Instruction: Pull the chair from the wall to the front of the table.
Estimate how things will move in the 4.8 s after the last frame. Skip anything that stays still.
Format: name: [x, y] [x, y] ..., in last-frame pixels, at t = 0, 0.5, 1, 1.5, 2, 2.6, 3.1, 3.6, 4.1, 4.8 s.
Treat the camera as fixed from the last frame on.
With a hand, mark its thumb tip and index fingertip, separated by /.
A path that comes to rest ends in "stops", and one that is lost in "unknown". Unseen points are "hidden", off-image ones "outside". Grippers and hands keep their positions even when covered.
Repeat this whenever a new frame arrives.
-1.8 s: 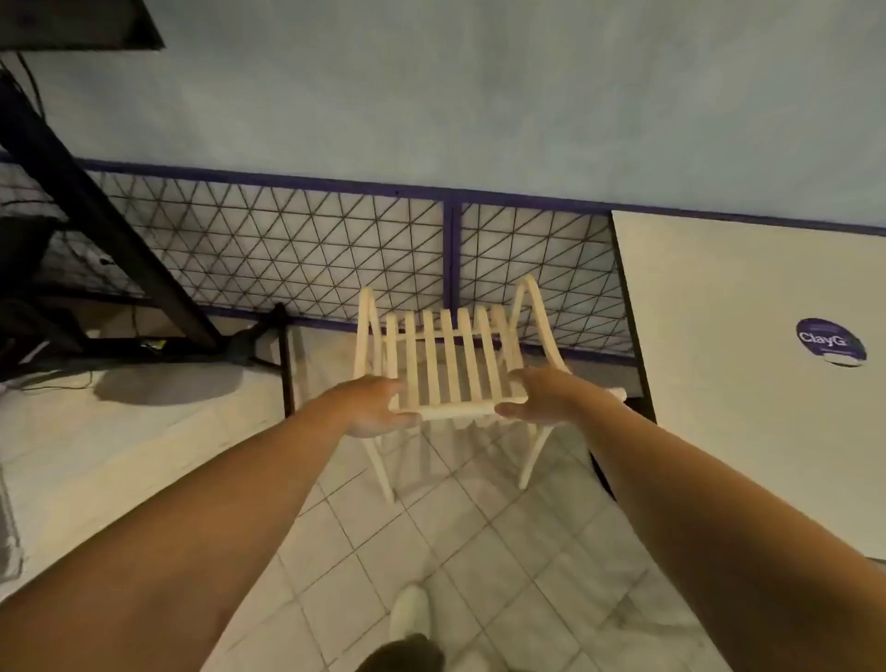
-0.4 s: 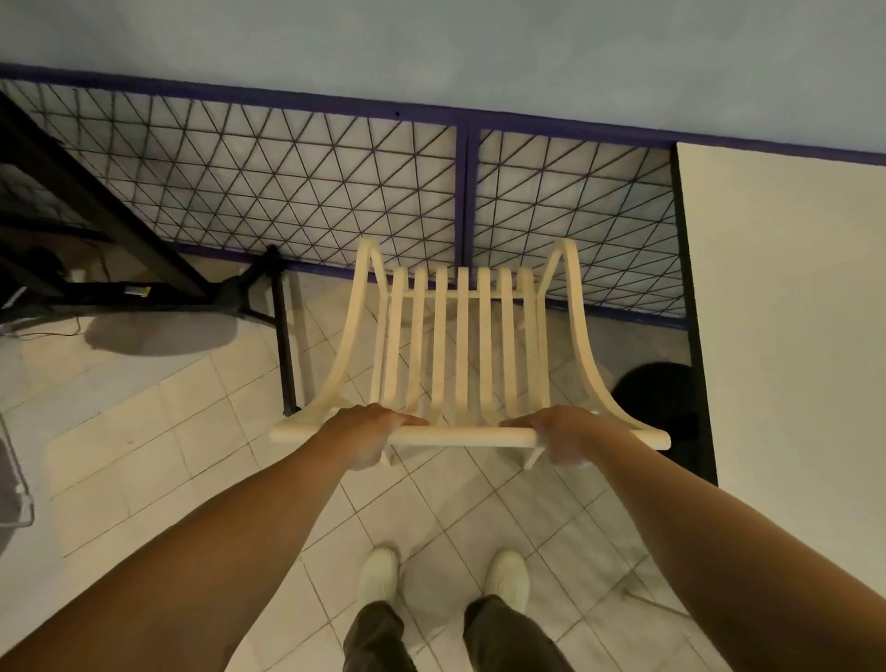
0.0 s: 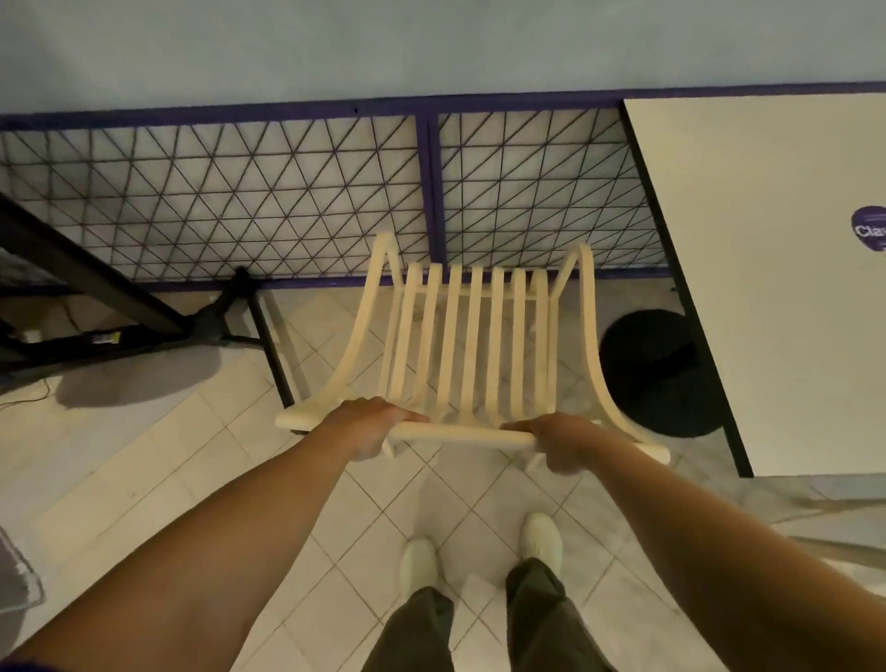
cream slatted armchair: [471, 363] [464, 381] [471, 384] [473, 387] [454, 384] [453, 393] [461, 395] [468, 397] [435, 372] [418, 349]
left hand: [371, 429]/[431, 413] [343, 419]/[404, 414] [363, 438]/[400, 423] [351, 438]/[401, 420] [342, 428]/[395, 422] [335, 385]/[384, 405] [341, 411]/[385, 404] [337, 391]/[390, 401] [324, 368]/[374, 387] [318, 307]/[355, 335]
right hand: [545, 458]/[502, 423] [510, 492]/[475, 445] [514, 500]/[481, 456] [531, 502]/[495, 448] [514, 504]/[484, 449] [464, 526]/[455, 466] [436, 517]/[446, 465] [446, 527]/[446, 466] [418, 512]/[423, 452] [355, 454]/[375, 406]

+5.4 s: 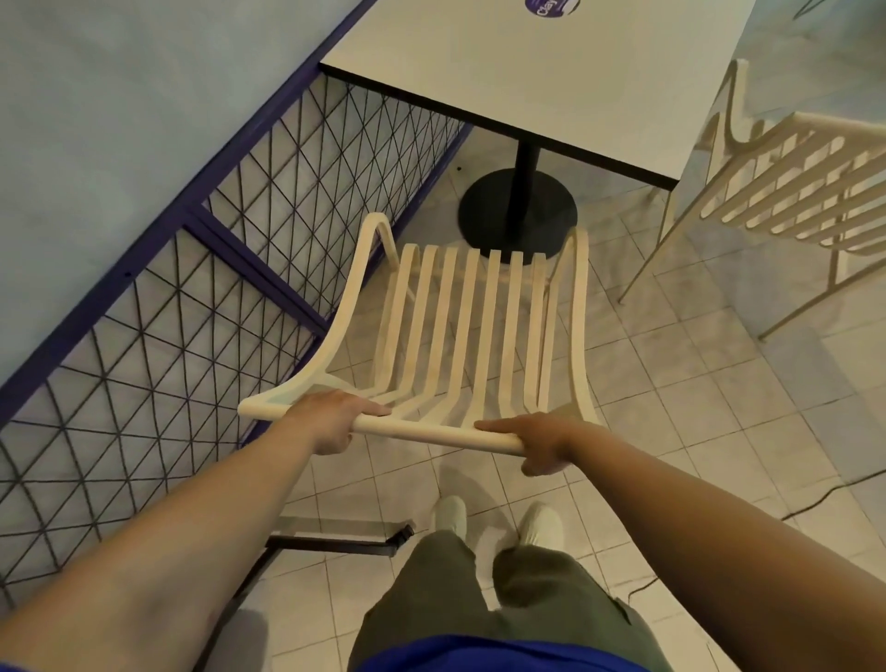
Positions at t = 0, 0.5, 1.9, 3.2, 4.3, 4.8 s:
cream slatted armchair: [457, 349] [426, 349] [377, 349] [366, 343] [376, 315] [376, 315]
left hand: [350, 428]/[395, 406] [299, 408]/[353, 399] [228, 387]/[286, 381] [226, 391]/[271, 376] [379, 449]/[392, 401] [515, 474]/[515, 440]
right hand: [524, 467]/[477, 422] [471, 475]/[428, 422] [390, 480]/[351, 419] [359, 465]/[342, 407] [438, 453]/[450, 417] [573, 488]/[576, 453]

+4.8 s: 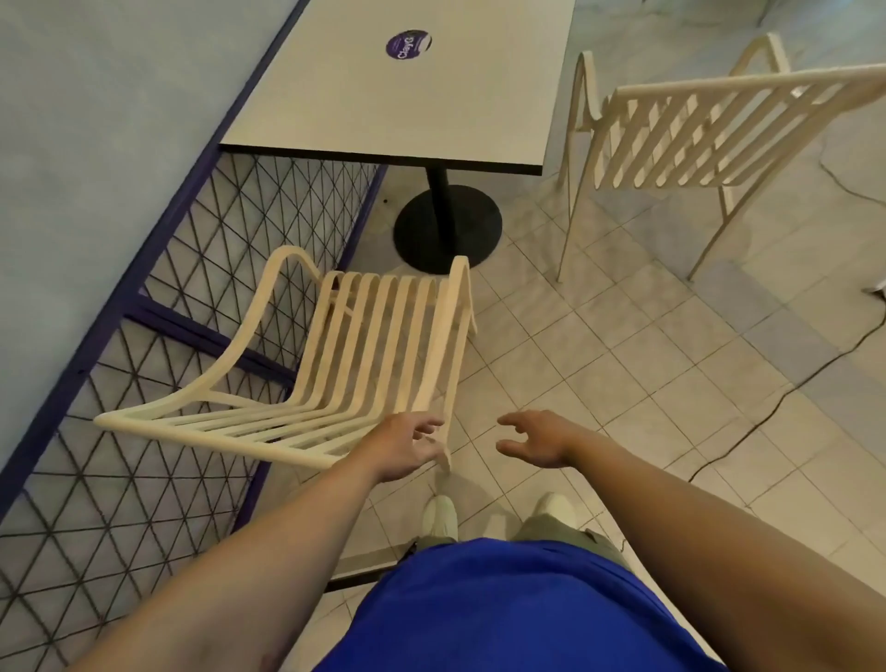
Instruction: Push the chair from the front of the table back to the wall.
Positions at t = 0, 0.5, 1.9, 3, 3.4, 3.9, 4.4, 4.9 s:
cream slatted armchair: [692, 150] [692, 150] [692, 150] [664, 147] [661, 158] stops
left hand: [444, 446]/[443, 419] [568, 431]/[562, 407] [738, 194]/[720, 192] [695, 106]/[704, 100] [672, 112]/[697, 105] [672, 109]/[700, 102] [699, 116]/[720, 103] [730, 121]/[743, 104]
right hand: [496, 443]/[501, 416] [630, 431]/[629, 406] [808, 169]/[797, 166] [795, 93]/[763, 97] [803, 101]/[754, 101] [805, 101]/[754, 100] [824, 96]/[773, 96] [845, 78]/[791, 85]

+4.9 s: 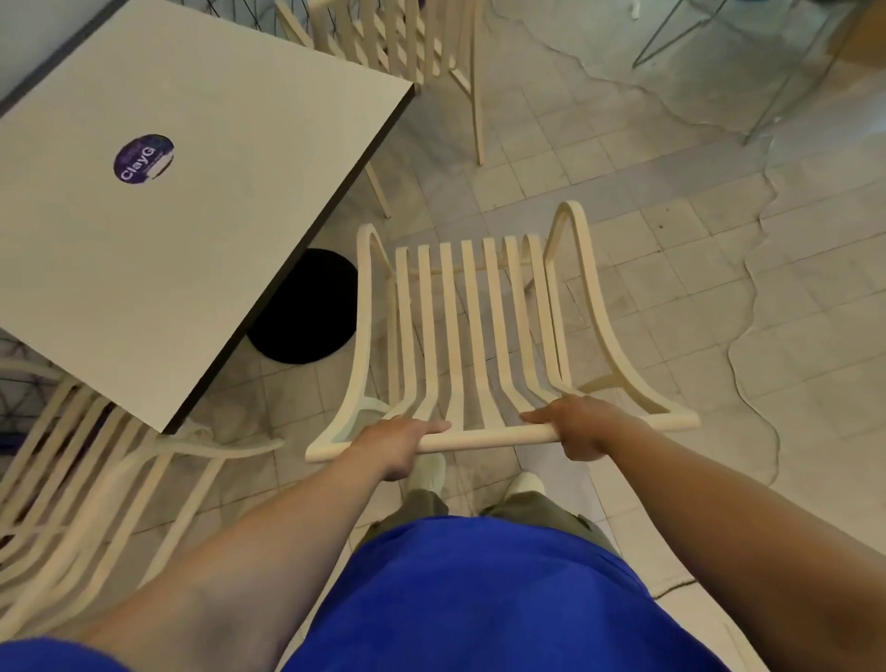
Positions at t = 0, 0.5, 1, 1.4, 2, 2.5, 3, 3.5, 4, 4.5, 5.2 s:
cream slatted armchair: [478, 346] [488, 340] [472, 346] [485, 342] [495, 341] [500, 342] [501, 341] [500, 345] [490, 354] [506, 342] [509, 349]
left hand: [403, 451]/[449, 418] [419, 455]/[460, 415] [417, 452]/[461, 414] [416, 451]/[461, 412] [429, 464]/[473, 419] [452, 472]/[488, 422] [476, 481]/[502, 423] [477, 475]/[500, 423] [472, 479]/[499, 425] [474, 477]/[501, 423] [518, 485]/[526, 426]
right hand: [567, 440]/[520, 409] [580, 430]/[531, 401] [583, 426]/[537, 400] [601, 428]/[540, 400] [615, 422]/[550, 400] [625, 405]/[562, 391] [631, 383]/[570, 378] [629, 381]/[571, 377] [634, 380]/[576, 374] [640, 376]/[576, 377] [642, 348]/[584, 360]

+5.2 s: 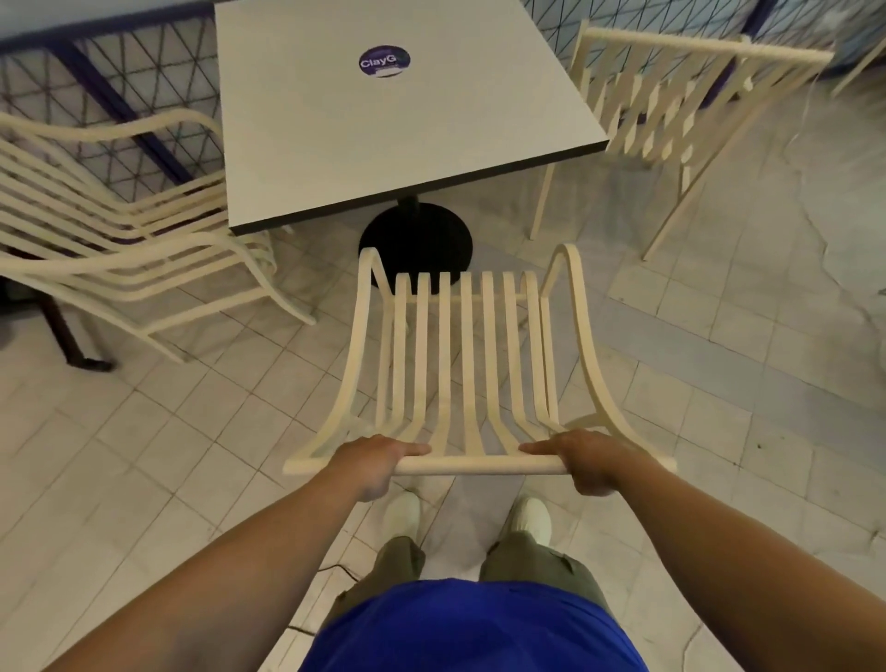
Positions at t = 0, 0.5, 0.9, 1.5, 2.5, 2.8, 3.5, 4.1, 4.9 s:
left hand: [380, 469]/[430, 440] [398, 491]/[441, 452] [395, 498]/[443, 458] [397, 497]/[442, 456] [427, 515]/[466, 466] [419, 524]/[462, 471] [413, 528]/[456, 470] [409, 505]/[458, 451] [412, 518]/[458, 462]
right hand: [573, 476]/[520, 441] [591, 465]/[533, 437] [591, 467]/[533, 441] [581, 468]/[527, 441] [609, 468]/[551, 442] [608, 478]/[548, 449] [618, 473]/[557, 447] [614, 448]/[555, 425] [611, 460]/[549, 435]

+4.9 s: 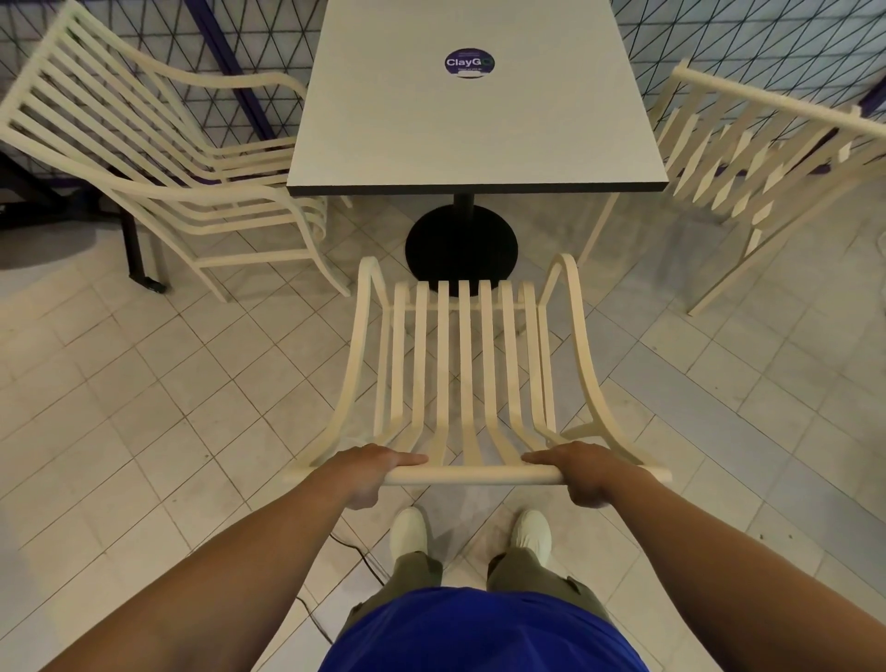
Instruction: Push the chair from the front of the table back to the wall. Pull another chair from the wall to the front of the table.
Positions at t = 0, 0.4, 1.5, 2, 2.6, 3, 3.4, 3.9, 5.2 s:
cream slatted armchair: [467, 382] [466, 378] [435, 325] stops
cream slatted armchair: [745, 163] [745, 163] [745, 163] [745, 163] [745, 163] [745, 163] [745, 163] [744, 140] [737, 160]
left hand: [369, 487]/[427, 450] [424, 498]/[433, 447] [728, 535]/[718, 483] [858, 530]/[823, 480] [855, 327]/[822, 310] [841, 237]/[806, 229] [813, 141]/[796, 138] [749, 99]/[746, 99] [734, 133]/[762, 132]
right hand: [575, 491]/[523, 451] [529, 488]/[521, 439] [787, 555]/[782, 502] outside/[885, 497] outside outside/[874, 227] outside/[870, 134] [835, 129]/[826, 118] [857, 150]/[820, 137]

